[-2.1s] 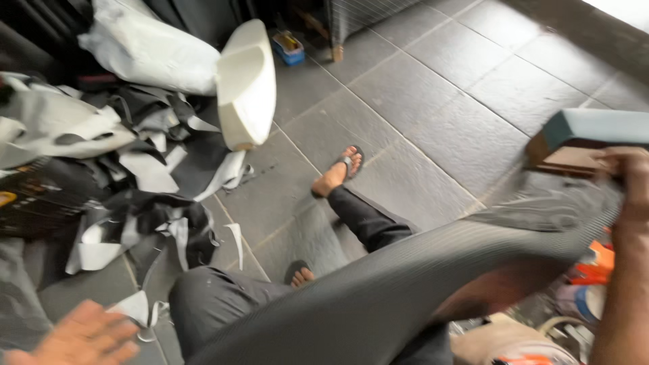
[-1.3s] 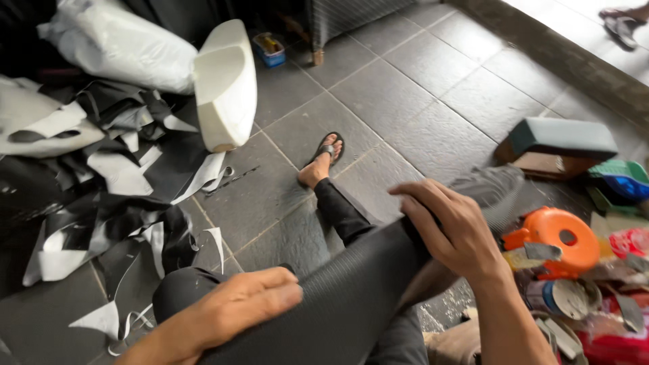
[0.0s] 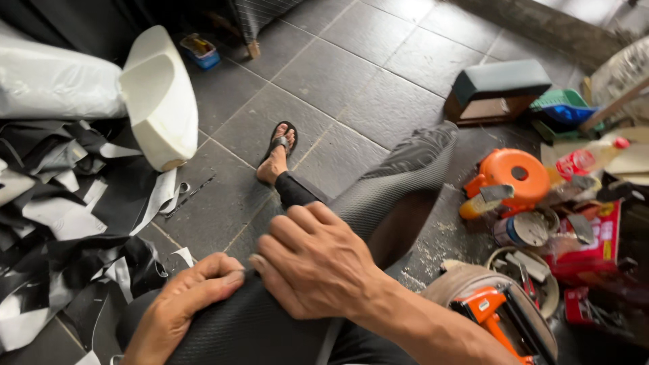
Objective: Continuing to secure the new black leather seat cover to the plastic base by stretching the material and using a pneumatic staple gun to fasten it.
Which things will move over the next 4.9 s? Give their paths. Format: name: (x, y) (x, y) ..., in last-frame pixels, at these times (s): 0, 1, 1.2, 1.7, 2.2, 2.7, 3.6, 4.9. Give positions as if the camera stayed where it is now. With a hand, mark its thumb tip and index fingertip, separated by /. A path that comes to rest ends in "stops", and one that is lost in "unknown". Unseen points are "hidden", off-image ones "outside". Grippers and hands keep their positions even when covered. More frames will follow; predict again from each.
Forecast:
motorcycle seat with black leather cover: (279, 299) (269, 259) (275, 247) (290, 251) (279, 268) (274, 276) (269, 280) (267, 281)
orange pneumatic staple gun: (494, 319) (494, 319) (494, 319) (494, 319) (494, 319) (488, 321) (391, 298) (403, 274)
left hand: (237, 283)/(236, 296) (209, 196)/(207, 223) (217, 187)/(212, 212) (240, 202)/(236, 222) (332, 322)/(344, 310) (327, 354)/(346, 333) (335, 328)/(344, 314) (337, 334)/(342, 319)
right hand: (251, 264)/(278, 268) (337, 287)/(352, 242) (322, 269)/(344, 223) (236, 222)/(229, 164) (388, 240)/(377, 201) (486, 358)/(498, 321) (388, 318)/(416, 343) (410, 293)/(430, 312)

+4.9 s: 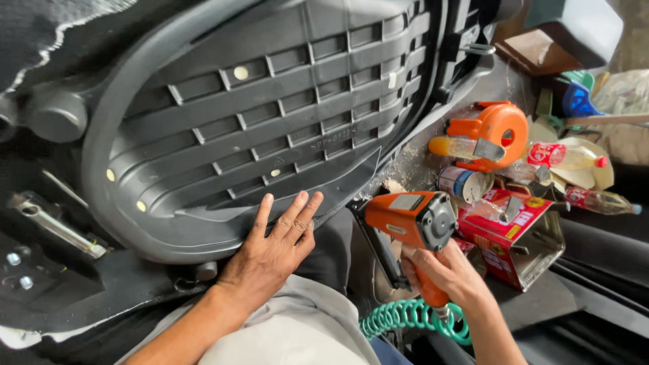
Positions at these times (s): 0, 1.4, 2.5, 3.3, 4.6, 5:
motorcycle seat with black leather cover: (213, 142) (214, 147) (321, 190) (434, 319) (209, 145) (211, 145)
orange pneumatic staple gun: (414, 228) (446, 241) outside outside (421, 257) (445, 236)
left hand: (291, 248)/(305, 234) (294, 256)/(317, 234) (357, 302)/(327, 293) (255, 284)/(260, 302) (296, 262)/(307, 242) (298, 263)/(304, 237)
right hand: (407, 249)/(415, 276) (438, 253)/(429, 254) (443, 181)/(407, 159) unknown

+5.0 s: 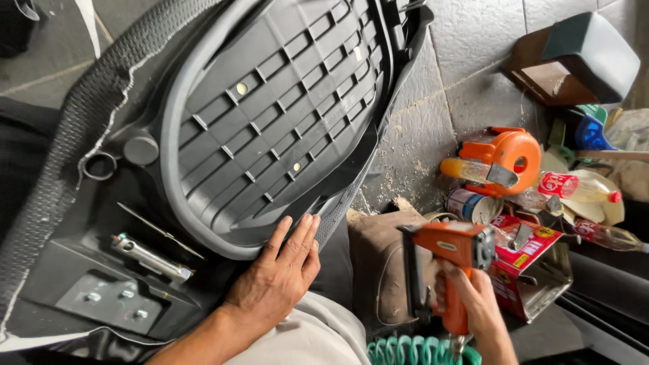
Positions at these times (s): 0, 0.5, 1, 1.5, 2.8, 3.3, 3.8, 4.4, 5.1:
motorcycle seat with black leather cover: (228, 147) (231, 155) (235, 153) (236, 156) (224, 162) (214, 169) (206, 173) (231, 163) (231, 160)
orange pneumatic staple gun: (453, 259) (414, 209) (420, 217) (405, 221) (391, 248) (380, 260) (388, 281) (392, 287) (377, 288)
left hand: (306, 275)/(314, 248) (308, 271)/(311, 245) (305, 266)/(305, 251) (307, 269)/(307, 252) (308, 296)/(325, 262) (259, 261)/(275, 216) (256, 255)/(259, 200) (282, 230)/(273, 175) (281, 227)/(267, 173)
right hand: (448, 268)/(445, 284) (398, 225)/(423, 251) (401, 238)/(428, 262) (389, 245)/(410, 271) (374, 285)/(395, 312) (362, 297)/(389, 333) (371, 329)/(378, 346) (367, 329)/(378, 354) (349, 330)/(360, 357)

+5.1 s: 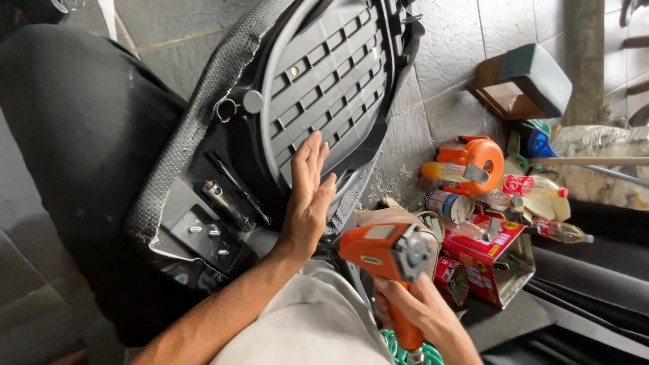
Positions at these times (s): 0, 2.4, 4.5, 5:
motorcycle seat with black leather cover: (289, 132) (326, 113) (543, 202) (419, 157)
orange pneumatic staple gun: (385, 262) (430, 242) (440, 263) (440, 263)
left hand: (329, 186)/(315, 144) (338, 190)/(349, 157) (498, 181)/(499, 175) unknown
right hand: (378, 280)/(387, 303) (408, 242)/(446, 227) (646, 178)/outside unknown

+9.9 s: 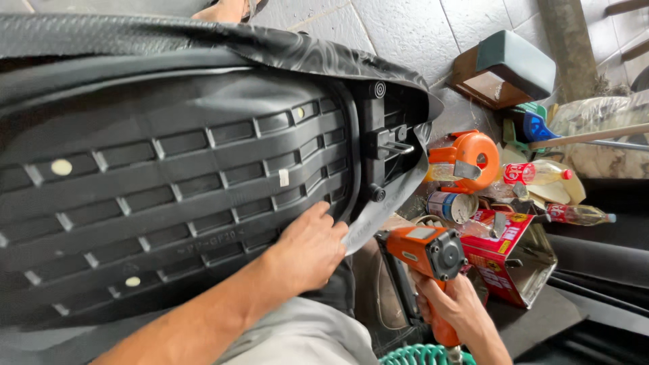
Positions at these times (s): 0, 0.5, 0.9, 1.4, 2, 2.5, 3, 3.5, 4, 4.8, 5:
motorcycle seat with black leather cover: (157, 188) (175, 189) (189, 183) (162, 188) (153, 194) (148, 193) (146, 194) (141, 195) (143, 194) (146, 194) (149, 193)
orange pneumatic staple gun: (426, 259) (425, 273) (422, 265) (394, 239) (411, 269) (382, 257) (373, 267) (362, 277) (354, 289) (330, 298) (339, 306)
left hand: (338, 264)/(334, 257) (346, 267)/(341, 251) (331, 235)/(333, 241) (323, 232)/(330, 240) (328, 231)/(333, 236) (335, 225)/(336, 231) (334, 225)/(338, 231) (342, 219)/(350, 225) (342, 219)/(351, 224) (346, 219)/(358, 224) (344, 216)/(358, 222)
right hand: (417, 279)/(426, 300) (417, 288)/(418, 306) (416, 290)/(422, 300) (392, 266)/(405, 284) (403, 293)/(423, 324) (375, 280)/(402, 322) (365, 292)/(388, 332) (356, 305)/(369, 332) (343, 319)/(358, 345) (321, 326)/(339, 359) (326, 336)/outside

